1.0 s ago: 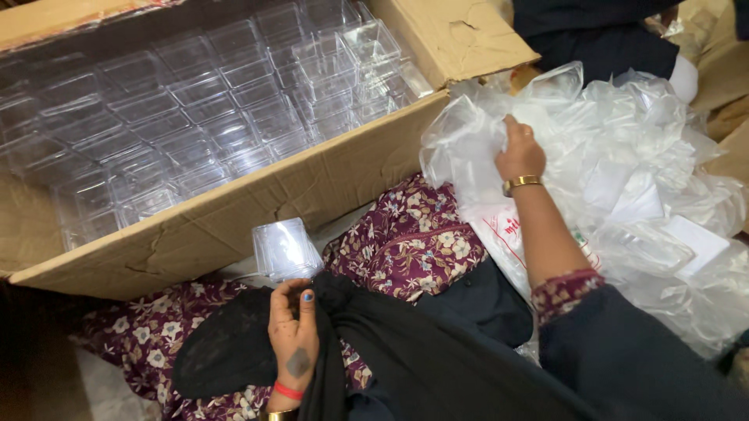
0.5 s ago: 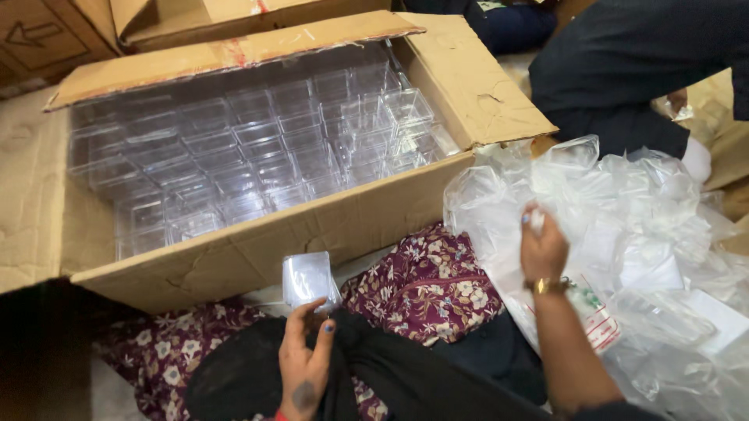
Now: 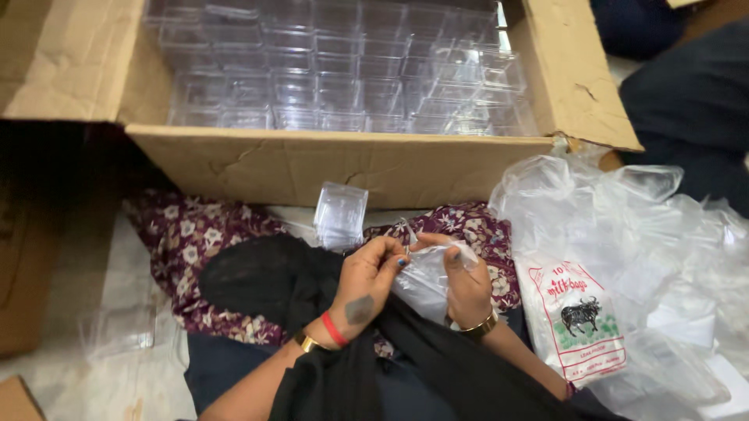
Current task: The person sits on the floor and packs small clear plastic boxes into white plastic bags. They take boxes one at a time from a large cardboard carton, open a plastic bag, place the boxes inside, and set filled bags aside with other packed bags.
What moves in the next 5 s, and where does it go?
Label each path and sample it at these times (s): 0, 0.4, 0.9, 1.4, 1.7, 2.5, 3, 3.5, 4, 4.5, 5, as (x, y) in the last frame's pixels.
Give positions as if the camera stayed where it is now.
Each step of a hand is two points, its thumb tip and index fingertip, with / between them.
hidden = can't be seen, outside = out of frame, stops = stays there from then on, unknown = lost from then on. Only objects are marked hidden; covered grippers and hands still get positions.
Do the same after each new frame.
translucent white plastic bag: (426, 278) (432, 277) (428, 278) (389, 257) (354, 222) (362, 225) (385, 275) hidden hidden hidden hidden
translucent white plastic bag: hidden hidden hidden hidden hidden hidden hidden hidden (482, 282) (430, 283) (427, 274)
left hand: (406, 257)/(404, 254) (413, 259)/(412, 258) (390, 239)/(399, 245) (331, 238)/(326, 231) (318, 224)/(310, 219) (327, 214)/(326, 200) (348, 233)/(349, 228) (349, 246)/(341, 231) (400, 250)/(397, 224) (419, 257)/(416, 255) (406, 248)/(405, 252)
right hand: (448, 250)/(423, 239) (443, 249)/(437, 246) (458, 246)/(425, 261) (387, 226)/(390, 224) (353, 193)/(351, 181) (366, 215)/(361, 204) (408, 266)/(396, 261) (642, 254)/(680, 228) (517, 224)/(497, 214) (448, 237)/(432, 217) (434, 240)/(427, 237)

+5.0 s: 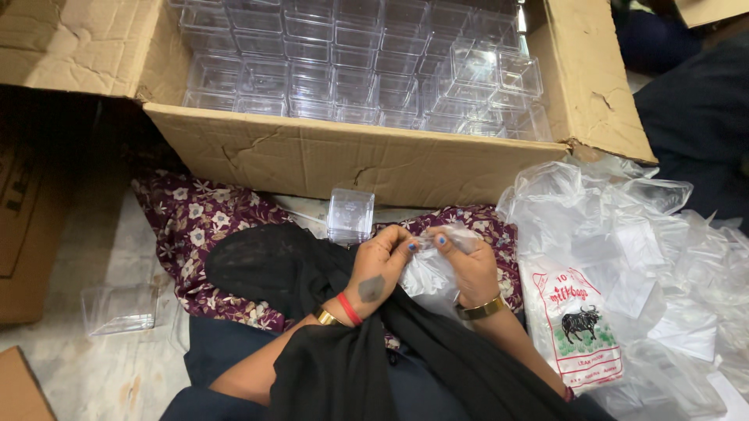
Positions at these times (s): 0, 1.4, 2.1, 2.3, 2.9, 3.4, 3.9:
translucent white plastic bag: (433, 271) (350, 234) (355, 235) (353, 241) (440, 203) hidden hidden
left hand: (413, 245)/(412, 249) (326, 219)/(320, 198) (326, 227)/(326, 211) (322, 224)/(322, 215) (303, 220)/(296, 213) (306, 223)/(299, 213) (316, 220)/(310, 213)
right hand: (442, 238)/(434, 235) (382, 223)/(375, 199) (374, 222)/(371, 216) (372, 223)/(373, 216) (455, 219)/(481, 190) (586, 245)/(619, 226) (587, 214)/(602, 193)

